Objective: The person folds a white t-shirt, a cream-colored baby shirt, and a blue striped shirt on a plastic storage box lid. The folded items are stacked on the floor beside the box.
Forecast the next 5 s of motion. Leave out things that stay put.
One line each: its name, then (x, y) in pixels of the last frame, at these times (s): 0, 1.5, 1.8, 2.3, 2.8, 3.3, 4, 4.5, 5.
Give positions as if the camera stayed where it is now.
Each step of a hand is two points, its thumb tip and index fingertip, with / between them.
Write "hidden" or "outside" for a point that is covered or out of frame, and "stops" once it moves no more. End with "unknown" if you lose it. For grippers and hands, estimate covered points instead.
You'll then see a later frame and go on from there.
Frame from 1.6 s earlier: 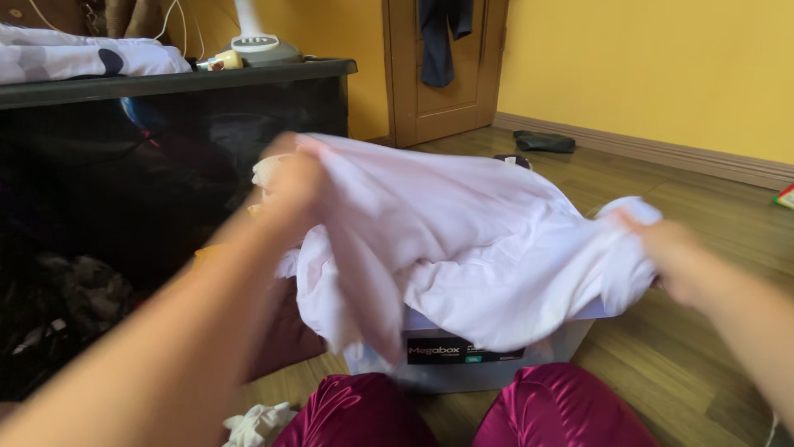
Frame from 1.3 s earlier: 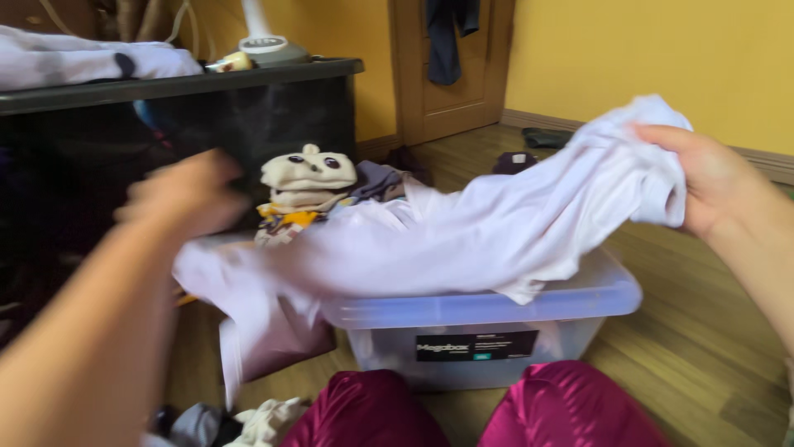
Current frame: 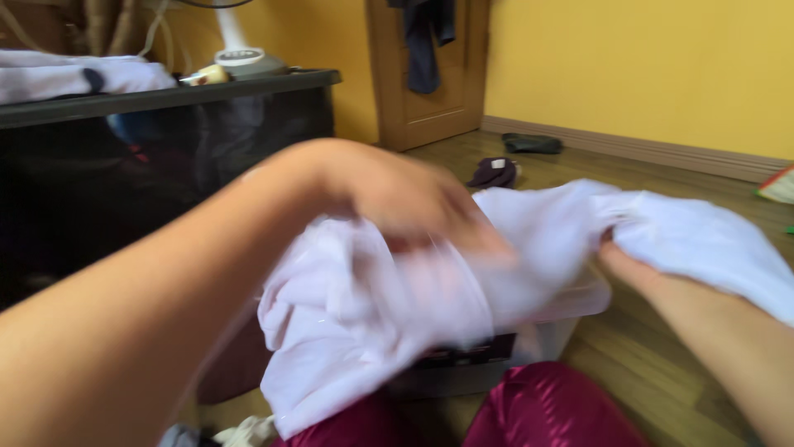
white t-shirt: (478, 279) (336, 142) (417, 71) (453, 269) (446, 268) (450, 269) (459, 314) (462, 320) (449, 255)
left hand: (446, 215)/(464, 229) (312, 145)/(305, 151) (313, 145)/(309, 152) (269, 344)/(285, 326) (317, 257)/(314, 262) (325, 300)/(338, 308) (249, 439)/(279, 413) (198, 381)/(242, 358) (298, 217)/(304, 249)
right hand: (638, 187)/(590, 206) (479, 124)/(468, 135) (594, 48)/(593, 57) (660, 324)/(642, 308) (626, 303)/(609, 313) (623, 307)/(597, 321) (663, 355)/(669, 363) (656, 333)/(648, 342) (609, 194)/(589, 212)

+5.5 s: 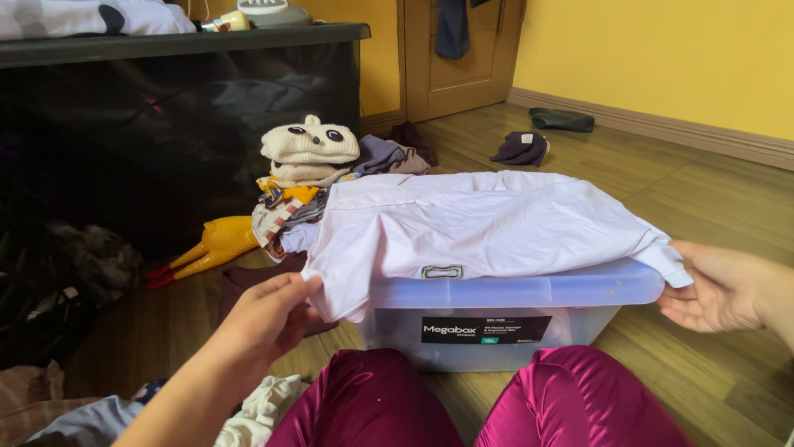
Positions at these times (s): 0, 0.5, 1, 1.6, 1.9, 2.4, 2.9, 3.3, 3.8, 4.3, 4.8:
white t-shirt: (478, 230) (513, 123) (497, 164) (473, 201) (472, 254) (478, 280) (481, 276) (481, 273) (484, 274) (489, 289) (498, 290)
left hand: (312, 282)/(315, 294) (285, 61)/(294, 73) (293, 107)/(301, 124) (270, 215)/(265, 234) (238, 280)/(238, 293) (261, 338)/(243, 350) (249, 330)/(250, 347) (246, 340)/(240, 344) (245, 344)/(241, 349) (282, 277)/(273, 286) (332, 152)/(321, 167)
right hand: (667, 248)/(655, 270) (781, 68)/(735, 80) (689, 101)/(675, 111) (678, 213)/(675, 214) (733, 271)/(738, 265) (712, 304)/(712, 314) (684, 311)/(678, 352) (692, 303)/(683, 333) (696, 305)/(691, 334) (677, 252)/(691, 267) (566, 169)/(575, 191)

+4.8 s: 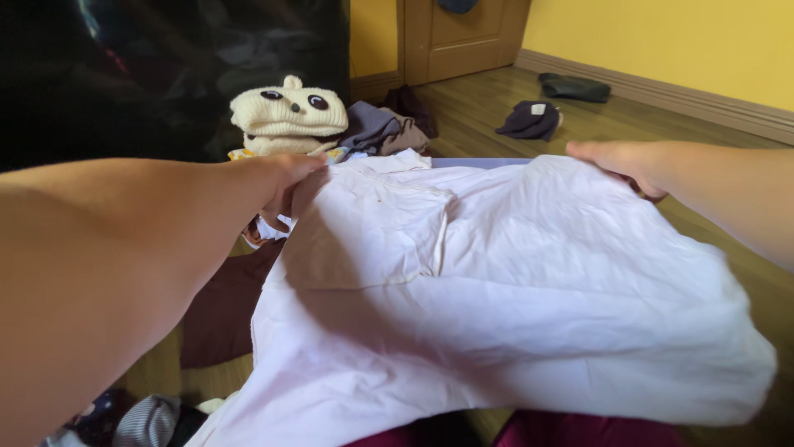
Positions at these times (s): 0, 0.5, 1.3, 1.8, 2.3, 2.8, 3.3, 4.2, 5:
white t-shirt: (496, 286) (487, 275) (480, 319) (501, 245) (475, 221) (471, 223) (478, 226) (512, 227) (471, 249)
left hand: (314, 141)/(302, 157) (314, 121)/(313, 118) (275, 260)/(303, 278) (225, 127)/(239, 133) (360, 180)/(324, 196) (303, 132)/(312, 130) (330, 149)/(353, 167) (468, 261)/(454, 222) (507, 189)/(512, 182)
right hand: (573, 157)/(581, 181) (611, 149)/(617, 143) (684, 264)/(705, 246) (725, 154)/(729, 160) (553, 190)/(556, 172) (565, 198)/(564, 183) (637, 220)/(630, 203) (787, 153)/(764, 153) (516, 246)/(489, 251)

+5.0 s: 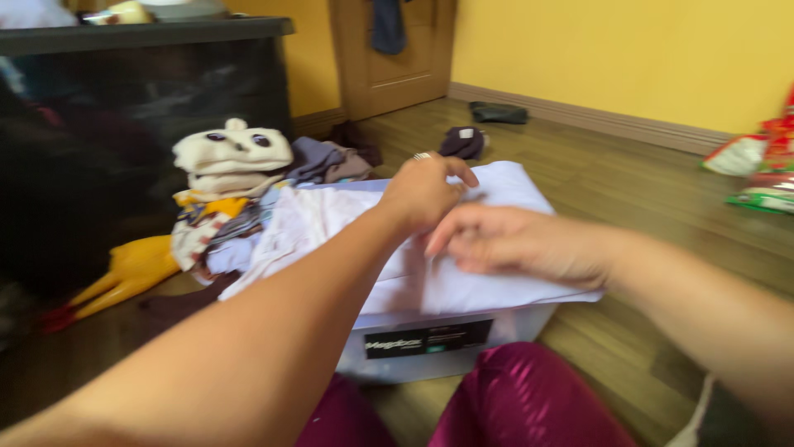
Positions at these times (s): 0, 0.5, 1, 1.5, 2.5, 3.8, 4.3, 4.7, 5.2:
white t-shirt: (434, 255) (466, 233) (395, 248) (375, 238) (376, 249) (149, 343) stops
cream baby shirt: outside outside outside outside outside outside outside (246, 227) (523, 245)
left hand: (461, 195)/(466, 190) (485, 252)/(457, 216) (322, 154)/(370, 189) (321, 207)/(305, 189) (375, 209)/(364, 191) (168, 363)/(182, 362) (181, 386)/(180, 385) outside (436, 207)/(407, 185)
right hand: (465, 245)/(444, 253) (568, 207)/(572, 221) (363, 150)/(362, 158) (411, 162)/(410, 165) (392, 198)/(385, 199) (218, 336)/(193, 308) (274, 303)/(259, 282) (313, 225)/(300, 211) (556, 31)/(518, 41)

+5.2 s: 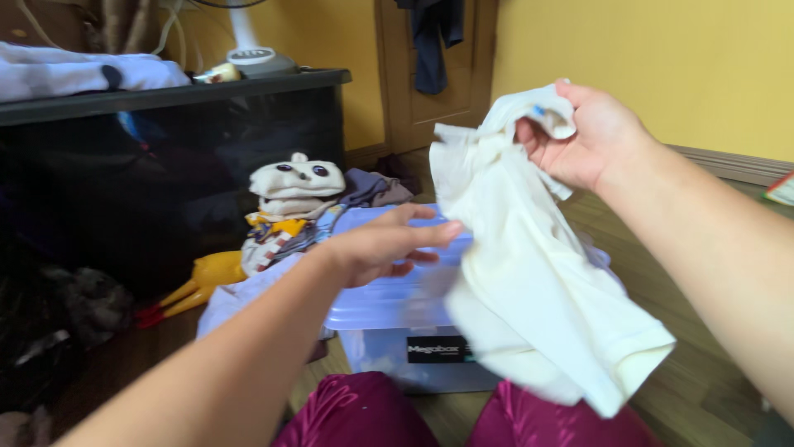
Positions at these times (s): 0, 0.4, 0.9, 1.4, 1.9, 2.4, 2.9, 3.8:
cream baby shirt: (533, 261) (470, 245) (408, 307) (401, 312) (413, 321) (405, 322) (400, 322) (412, 330)
left hand: (452, 226)/(427, 208) (413, 142)/(402, 136) (348, 258)/(344, 242) (338, 277)/(324, 272) (365, 284)/(343, 281) (394, 259)/(376, 259) (384, 260)/(367, 252) (387, 245)/(383, 244)
right hand: (554, 76)/(522, 86) (537, 124)/(502, 144) (476, 264)/(493, 246) (440, 228)/(434, 202) (391, 243)/(391, 241) (402, 261)/(406, 239) (396, 236)/(397, 244) (409, 219)/(393, 216)

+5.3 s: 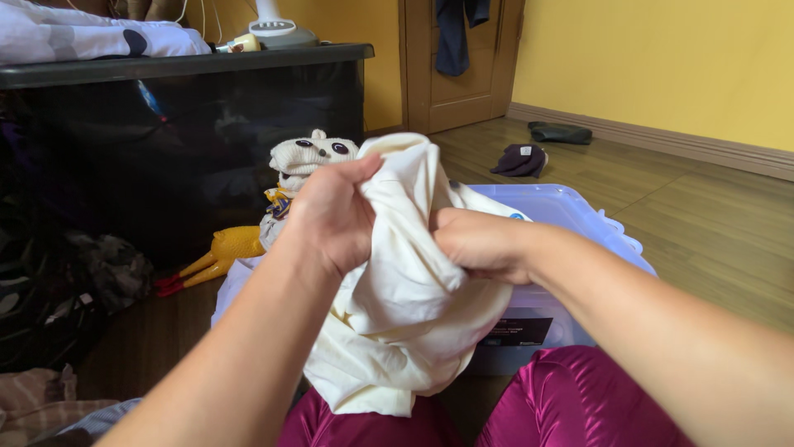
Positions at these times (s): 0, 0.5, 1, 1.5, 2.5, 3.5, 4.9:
cream baby shirt: (397, 286) (404, 289) (416, 294) (494, 246) (489, 252) (495, 200) (664, 155)
left hand: (384, 151)/(419, 152) (396, 164)/(427, 176) (431, 185)/(441, 201) (466, 267)/(461, 258) (431, 138)/(442, 140) (385, 84)/(407, 82) (509, 162)/(516, 159)
right hand: (415, 255)/(393, 247) (433, 203)/(445, 218) (521, 154)/(533, 139) (559, 66)/(541, 80) (489, 120)/(494, 118) (628, 80)/(648, 79) unknown

